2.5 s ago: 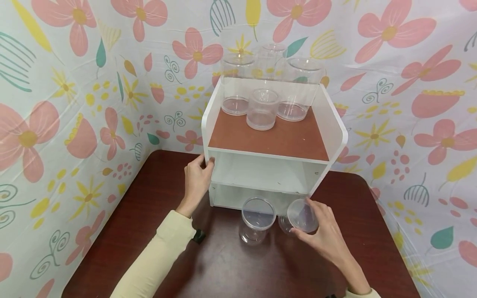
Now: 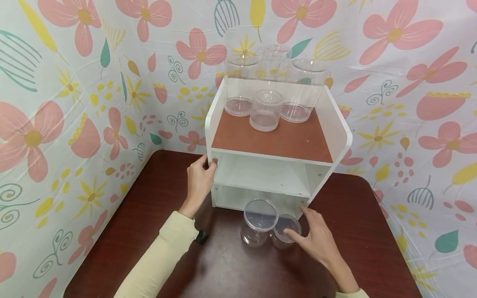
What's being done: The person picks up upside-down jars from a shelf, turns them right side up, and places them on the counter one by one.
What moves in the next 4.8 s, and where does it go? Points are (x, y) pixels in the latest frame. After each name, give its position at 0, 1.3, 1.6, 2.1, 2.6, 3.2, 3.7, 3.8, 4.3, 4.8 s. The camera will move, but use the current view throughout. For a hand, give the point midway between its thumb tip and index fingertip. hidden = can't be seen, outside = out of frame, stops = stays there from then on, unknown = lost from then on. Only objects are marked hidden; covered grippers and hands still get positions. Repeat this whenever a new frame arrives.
small frosted plastic jar: (266, 111) (266, 111) (266, 111) (266, 111) (268, 111) (284, 117) (300, 128) (303, 131) (316, 142) (329, 159)
right hand: (301, 218) (297, 114) (288, 105) (276, 101) (278, 101) (294, 108) (312, 120) (316, 123) (330, 136) (346, 151)

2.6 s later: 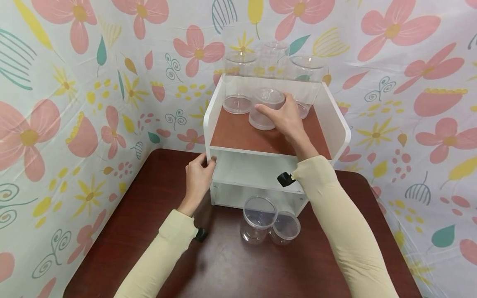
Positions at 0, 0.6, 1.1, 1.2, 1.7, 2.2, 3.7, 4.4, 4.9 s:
small frosted plastic jar: (266, 108) (283, 115) (298, 126) (301, 128) (314, 139) (327, 156) (296, 189) (280, 197) (276, 199)
left hand: (223, 157) (223, 157) (223, 157) (223, 157) (223, 157) (223, 157) (223, 156) (223, 156) (213, 157)
right hand: (277, 99) (293, 106) (311, 117) (315, 120) (329, 133) (345, 149) (311, 185) (296, 191) (292, 193)

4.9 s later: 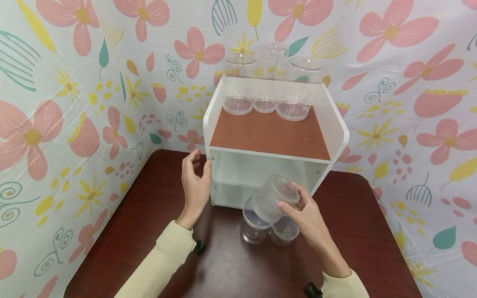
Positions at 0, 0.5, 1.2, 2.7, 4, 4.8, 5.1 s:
small frosted plastic jar: (275, 199) (270, 200) (265, 203) (245, 201) (217, 191) (216, 204) (219, 206)
left hand: (212, 157) (231, 179) (254, 205) (246, 204) (214, 191) (220, 199) (222, 202)
right hand: (291, 193) (286, 194) (280, 197) (289, 194) (332, 171) stops

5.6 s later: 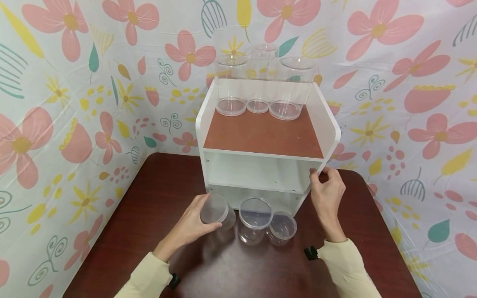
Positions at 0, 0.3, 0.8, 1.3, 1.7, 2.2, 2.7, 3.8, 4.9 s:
small frosted plastic jar: (218, 214) (221, 217) (224, 220) stops
left hand: (224, 208) (228, 211) (231, 214) (234, 216) (234, 218) (235, 218) (234, 206) (238, 125) (231, 59)

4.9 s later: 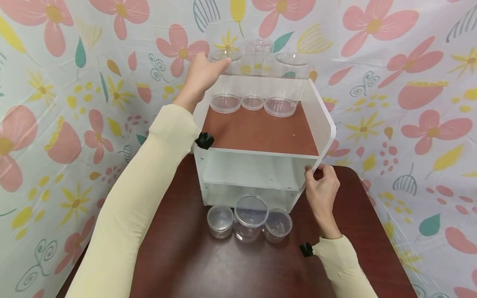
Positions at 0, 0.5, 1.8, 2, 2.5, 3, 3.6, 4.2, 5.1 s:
large clear plastic jar: (226, 81) (226, 82) (222, 81) (221, 82) (220, 87) (220, 101) (214, 122) (208, 146) (216, 172)
left hand: (225, 54) (226, 60) (226, 52) (224, 55) (214, 54) (217, 72) (202, 95) (195, 122) (203, 153)

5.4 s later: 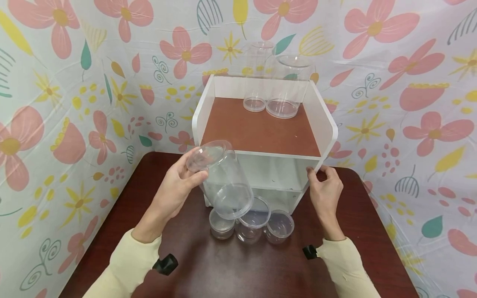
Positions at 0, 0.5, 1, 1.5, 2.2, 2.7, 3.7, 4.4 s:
large clear plastic jar: (222, 180) (225, 186) (227, 191) (230, 191) (233, 192) (237, 194) (244, 198) (261, 202)
left hand: (211, 160) (213, 168) (216, 173) (216, 174) (218, 176) (219, 178) (216, 185) (202, 170)
right hand: (320, 168) (320, 168) (321, 177) (307, 189) (268, 210) (261, 212) (270, 209) (294, 201)

